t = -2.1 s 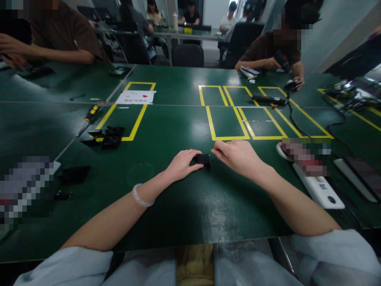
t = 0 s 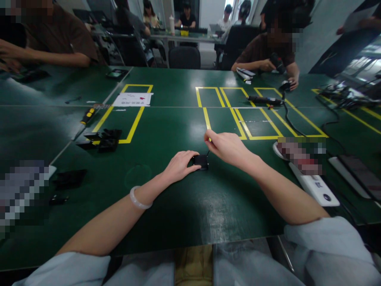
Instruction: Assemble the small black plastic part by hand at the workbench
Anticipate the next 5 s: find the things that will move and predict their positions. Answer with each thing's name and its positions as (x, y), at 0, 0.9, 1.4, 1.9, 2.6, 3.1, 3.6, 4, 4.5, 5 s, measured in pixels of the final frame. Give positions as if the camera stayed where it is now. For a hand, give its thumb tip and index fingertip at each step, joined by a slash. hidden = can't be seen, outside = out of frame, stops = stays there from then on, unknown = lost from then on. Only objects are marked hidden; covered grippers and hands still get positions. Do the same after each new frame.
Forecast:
small yellow-handled screwdriver: (210, 143) (210, 143) (211, 144) (211, 143) (210, 145) (211, 144) (211, 143) (216, 144) (216, 149) (212, 149)
right hand: (208, 141)/(207, 140) (207, 141)/(207, 139) (207, 140)/(209, 140) (208, 141)/(208, 139) (207, 144)/(209, 143) (210, 145)/(206, 141) (208, 144)/(207, 141) (213, 141)/(213, 142) (212, 145)/(213, 146) (210, 145)/(215, 148)

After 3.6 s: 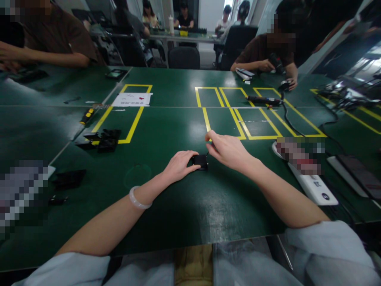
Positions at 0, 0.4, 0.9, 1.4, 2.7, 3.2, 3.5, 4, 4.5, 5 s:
small yellow-handled screwdriver: (210, 143) (216, 144) (216, 149) (212, 149) stops
right hand: (208, 144)/(206, 141) (212, 141)/(213, 142) (212, 145)/(213, 146) (210, 145)/(215, 148) (208, 151)/(209, 151) (207, 149)/(210, 149) (212, 151)/(209, 149) (208, 150)/(208, 148) (209, 150)/(212, 150) (210, 151)/(212, 151)

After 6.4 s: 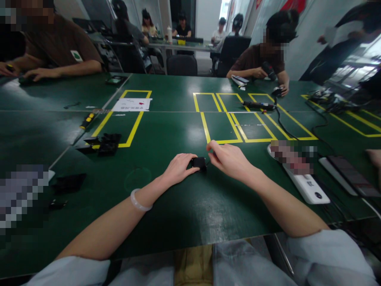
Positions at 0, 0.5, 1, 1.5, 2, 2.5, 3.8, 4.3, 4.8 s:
small yellow-handled screwdriver: (211, 152) (210, 151) (206, 151) (198, 154) (197, 154) (197, 155) (192, 155) stops
right hand: (210, 153)/(208, 151) (210, 154)/(207, 150) (203, 148)/(203, 148) (194, 152)/(195, 152) (193, 151)/(194, 151) (193, 152)/(196, 151) (193, 155)/(191, 154) stops

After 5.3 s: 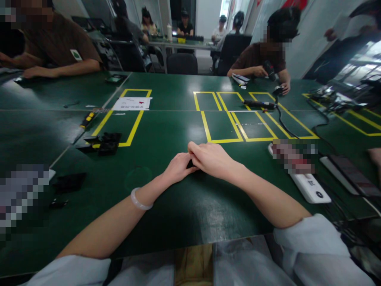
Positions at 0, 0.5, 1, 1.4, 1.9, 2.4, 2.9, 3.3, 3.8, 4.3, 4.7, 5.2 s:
small yellow-handled screwdriver: (192, 154) (191, 153) (190, 152) (191, 151) (193, 152) (191, 151) (194, 145) stops
right hand: (190, 154)/(191, 154) (189, 153)/(191, 153) (188, 153)/(191, 152) (189, 152)/(190, 151) (190, 151)/(193, 152) (191, 151)/(191, 151) (194, 143)/(193, 143) (194, 143)/(193, 143) (191, 144)/(193, 144) (189, 144)/(191, 145) stops

